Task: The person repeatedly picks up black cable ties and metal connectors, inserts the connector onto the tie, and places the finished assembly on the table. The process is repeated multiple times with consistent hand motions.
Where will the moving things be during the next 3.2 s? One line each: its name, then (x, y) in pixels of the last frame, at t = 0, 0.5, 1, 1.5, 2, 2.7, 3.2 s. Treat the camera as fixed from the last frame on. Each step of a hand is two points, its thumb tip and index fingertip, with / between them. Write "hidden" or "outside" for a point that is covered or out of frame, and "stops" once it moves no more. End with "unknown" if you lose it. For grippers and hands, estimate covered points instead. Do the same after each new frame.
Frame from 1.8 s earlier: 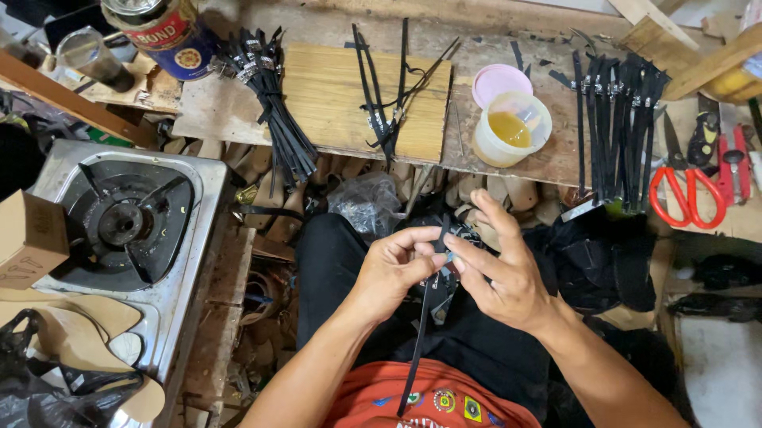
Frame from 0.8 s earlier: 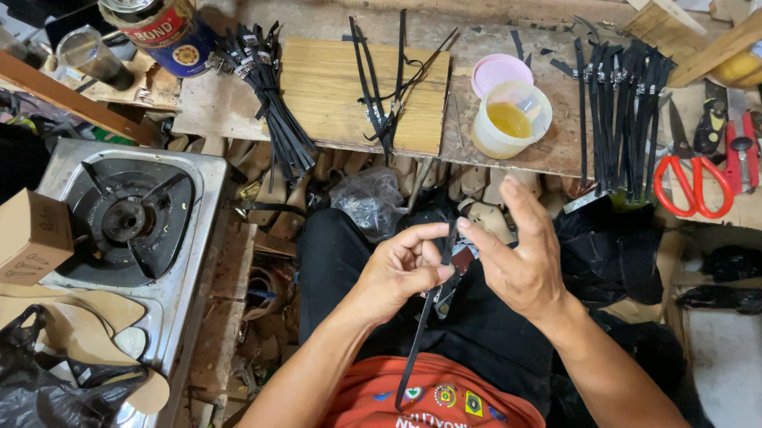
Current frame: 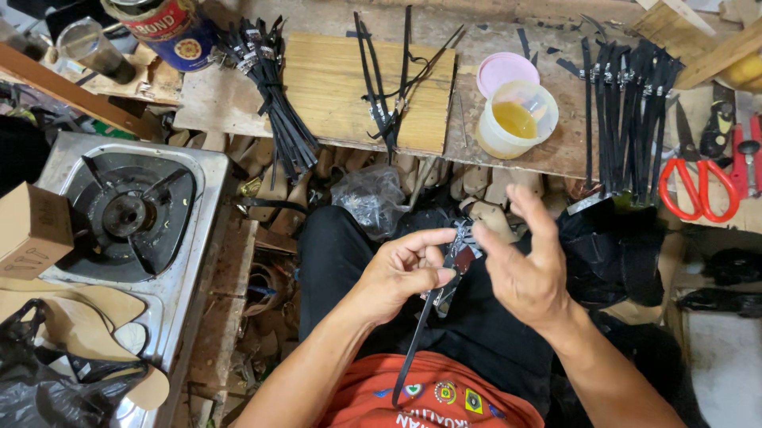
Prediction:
black strap with metal buckle: (426, 310) (443, 243) (465, 223) (401, 201) (390, 203) (408, 211) (473, 232)
left hand: (446, 278)/(454, 238) (439, 233)/(430, 197) (456, 299)/(459, 294) (416, 268)/(420, 262) (398, 228)/(402, 225) (414, 229)/(417, 225) (466, 275)/(467, 266)
right hand: (491, 242)/(472, 225) (446, 285)/(474, 218) (466, 236)/(517, 164) (501, 151)/(517, 138) (456, 277)/(442, 257) (459, 294)/(439, 298) (476, 252)/(484, 217)

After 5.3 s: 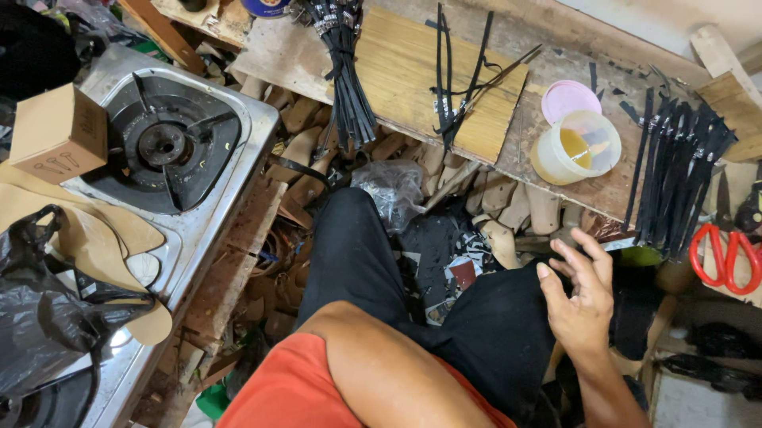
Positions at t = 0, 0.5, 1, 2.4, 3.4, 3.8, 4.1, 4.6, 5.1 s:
black strap with metal buckle: (491, 83) (491, 83) (491, 83) (491, 83) (491, 83) (477, 86) (443, 48) (468, 162) (459, 213)
right hand: (542, 267)/(557, 242) (522, 267)/(534, 240) (516, 273)/(526, 246) (582, 224)/(608, 202) (545, 250)/(555, 223) (557, 256)/(562, 233) (561, 249)/(564, 228) (579, 195)/(630, 134) (526, 235)/(549, 184)

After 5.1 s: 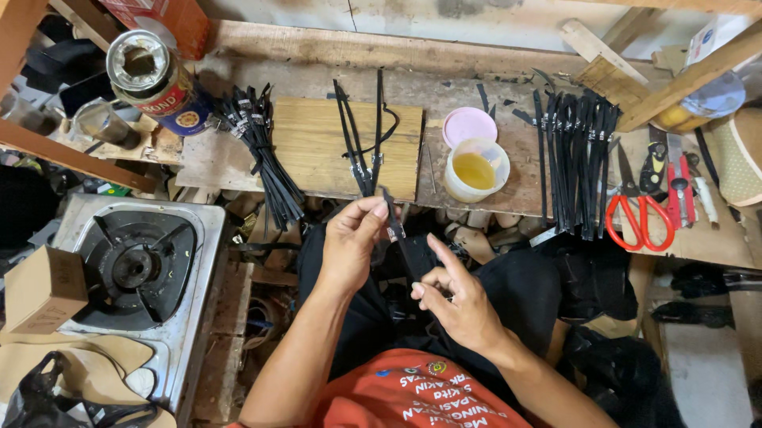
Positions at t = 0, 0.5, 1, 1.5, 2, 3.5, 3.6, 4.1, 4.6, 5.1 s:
black strap with metal buckle: (404, 252) (405, 260) (417, 278) (425, 281) (422, 281) (434, 283) (437, 283) (460, 218) (468, 211) (420, 211)
left hand: (381, 207)/(390, 204) (403, 229)/(406, 219) (414, 247)/(415, 242) (412, 242)/(416, 233) (411, 237)/(415, 226) (416, 245)/(423, 218) (410, 234)/(413, 207) (464, 287)/(469, 273) (465, 270)/(463, 266) (420, 227)/(430, 213)
right hand: (419, 289)/(429, 239) (424, 254)/(442, 206) (458, 199)/(463, 175) (456, 196)/(471, 168) (472, 204)/(479, 201) (453, 236)/(449, 210) (442, 255)/(447, 217) (449, 228)/(478, 183) (459, 214)/(478, 179) (465, 253)/(462, 232)

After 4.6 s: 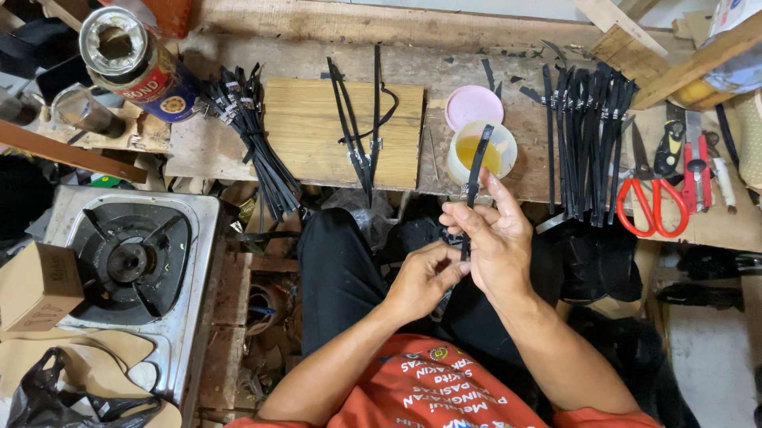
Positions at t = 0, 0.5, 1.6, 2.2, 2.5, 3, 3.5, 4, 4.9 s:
black strap with metal buckle: (470, 200) (419, 200) (441, 205) (448, 206) (438, 210) (510, 194) hidden hidden hidden
black strap with metal buckle: (376, 109) (376, 109) (376, 109) (376, 109) (376, 109) (376, 109) (376, 109) (381, 112) (404, 139)
left hand: (468, 268)/(465, 263) (420, 223)/(430, 208) (441, 222)/(449, 213) (446, 225)/(457, 214) (437, 218)/(447, 209) (477, 263)/(481, 250) (443, 265)/(449, 260) (378, 165)/(367, 156) (441, 222)/(424, 220)
right hand: (462, 211)/(481, 171) (468, 251)/(464, 229) (472, 261)/(449, 260) (474, 257)/(453, 247) (484, 265)/(469, 272) (510, 226)/(532, 195) (591, 145)/(629, 111) (554, 206)/(566, 184) (486, 240)/(497, 204)

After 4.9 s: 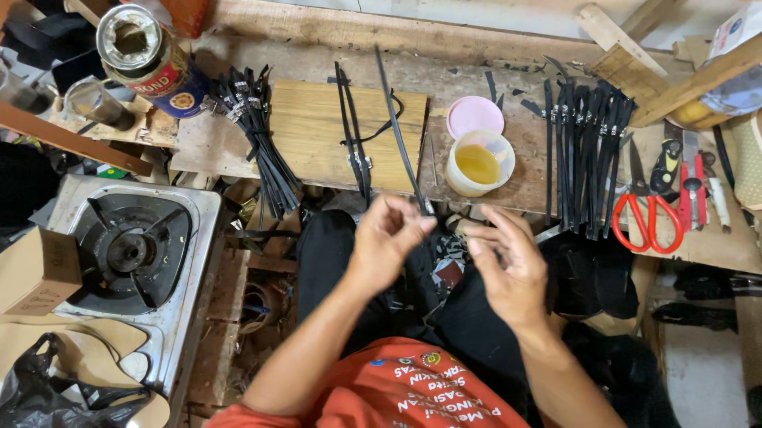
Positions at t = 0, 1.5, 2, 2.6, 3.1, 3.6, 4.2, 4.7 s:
black strap with metal buckle: (400, 143) (394, 258) (412, 270) (414, 280) (410, 282) (409, 232) (368, 216) (433, 240)
left hand: (430, 224)/(413, 221) (406, 242)/(409, 221) (423, 250)/(432, 224) (427, 256)/(437, 229) (422, 258)/(440, 226) (400, 219)/(399, 209) (337, 200)/(334, 194) (418, 251)/(416, 222)
right hand: (474, 245)/(486, 208) (459, 215)/(461, 195) (446, 232)/(440, 208) (449, 236)/(441, 214) (457, 228)/(444, 214) (440, 256)/(457, 210) (431, 276)/(435, 232) (444, 250)/(441, 221)

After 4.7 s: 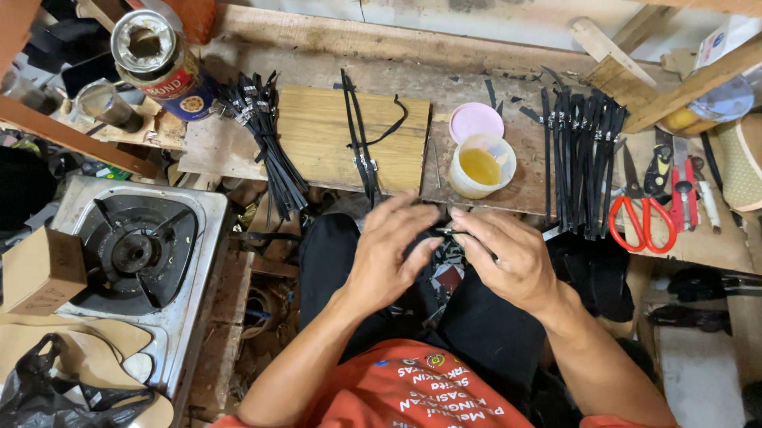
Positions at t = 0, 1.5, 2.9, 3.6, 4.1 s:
black strap with metal buckle: (445, 232) (460, 230) (432, 258) (424, 271) (421, 278)
left hand: (433, 241)/(431, 212) (456, 240)/(472, 250) (439, 235)/(445, 211) (433, 235)/(441, 209) (433, 240)/(443, 213)
right hand: (459, 239)/(457, 210) (459, 211)/(467, 164) (466, 228)/(449, 211) (463, 222)/(449, 203) (469, 218)/(448, 193)

